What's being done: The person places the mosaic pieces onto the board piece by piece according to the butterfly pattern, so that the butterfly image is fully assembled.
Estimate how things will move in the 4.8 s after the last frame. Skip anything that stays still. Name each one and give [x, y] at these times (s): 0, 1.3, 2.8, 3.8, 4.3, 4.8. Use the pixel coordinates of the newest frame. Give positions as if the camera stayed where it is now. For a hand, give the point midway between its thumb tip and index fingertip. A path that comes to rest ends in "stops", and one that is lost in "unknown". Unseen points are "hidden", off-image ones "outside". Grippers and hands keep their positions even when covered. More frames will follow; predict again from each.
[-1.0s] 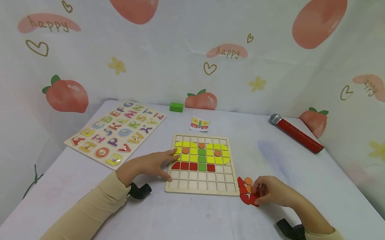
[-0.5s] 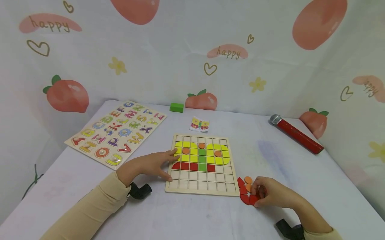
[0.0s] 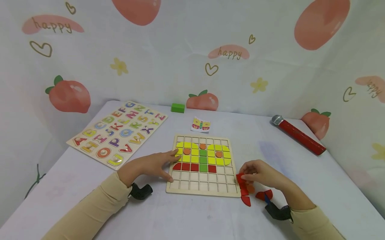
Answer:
red square mosaic piece: [241, 177] [221, 170] stops
red quarter-circle mosaic piece: [244, 191] [244, 191] [241, 175] [230, 170] stops
right hand: [238, 178] [236, 178] [239, 178] [226, 170] [229, 172] [240, 183]

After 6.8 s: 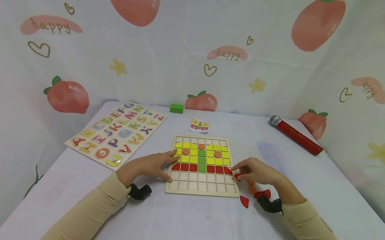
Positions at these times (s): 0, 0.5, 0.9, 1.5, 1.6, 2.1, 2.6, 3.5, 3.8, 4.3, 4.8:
red quarter-circle mosaic piece: [238, 177] [237, 173] [231, 175] [229, 178] stops
orange round mosaic piece: [251, 182] [251, 182] [251, 182] [251, 182] [251, 182] [251, 182] [251, 180] [224, 177] [221, 178] stops
right hand: [233, 177] [232, 174] [231, 174] [229, 177] [229, 176] [244, 178] [248, 182] [223, 176] [220, 176] [230, 185] [241, 202]

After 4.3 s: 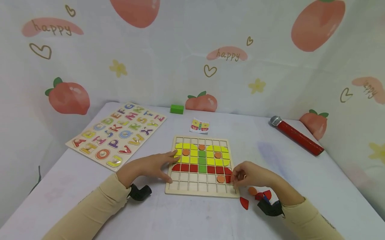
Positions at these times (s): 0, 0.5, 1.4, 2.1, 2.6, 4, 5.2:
red quarter-circle mosaic piece: [244, 203] [244, 202] [215, 175] [212, 177] stops
blue semicircle mosaic piece: [266, 199] [266, 199] [266, 199] [266, 199] [266, 199] [266, 199] [259, 190]
right hand: [230, 186] [241, 203] [215, 175] [211, 177] [211, 179] [258, 191] [255, 191]

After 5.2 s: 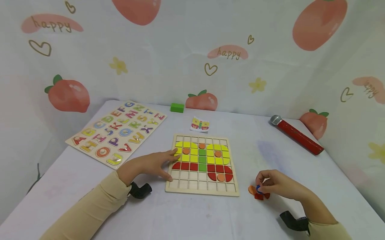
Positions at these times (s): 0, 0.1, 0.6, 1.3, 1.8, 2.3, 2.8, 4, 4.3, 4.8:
red quarter-circle mosaic piece: [266, 195] [266, 195] [266, 195] [266, 195] [266, 195] [266, 195] [266, 195] [264, 194] [243, 178] [204, 172]
blue semicircle mosaic piece: [259, 189] [253, 184] [232, 180] [202, 174] stops
right hand: [255, 190] [250, 186] [209, 174] [201, 177] [200, 176] [222, 175] [256, 186] [265, 193] [243, 180] [204, 171]

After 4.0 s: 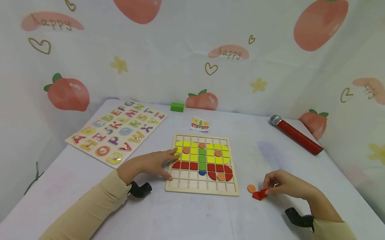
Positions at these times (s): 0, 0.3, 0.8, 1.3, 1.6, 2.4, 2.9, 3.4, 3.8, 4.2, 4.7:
red quarter-circle mosaic piece: [263, 193] [243, 178] [204, 172] [195, 174] stops
orange round mosaic piece: [251, 189] [251, 189] [251, 189] [251, 189] [251, 189] [251, 189] [251, 188] [243, 180] [210, 171] [189, 172] [185, 174]
right hand: [264, 193] [243, 179] [204, 170] [194, 172] [193, 174] [237, 178] [248, 189] [237, 180] [207, 171] [187, 171] [186, 172]

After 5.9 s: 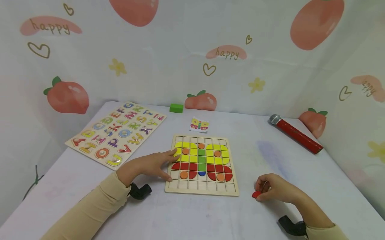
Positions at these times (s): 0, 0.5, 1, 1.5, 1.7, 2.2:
red quarter-circle mosaic piece: [256, 195] [255, 189] [227, 170] [181, 173] [178, 173] [175, 174]
right hand: [256, 198] [252, 192] [222, 173] [177, 174] [173, 175] [171, 174]

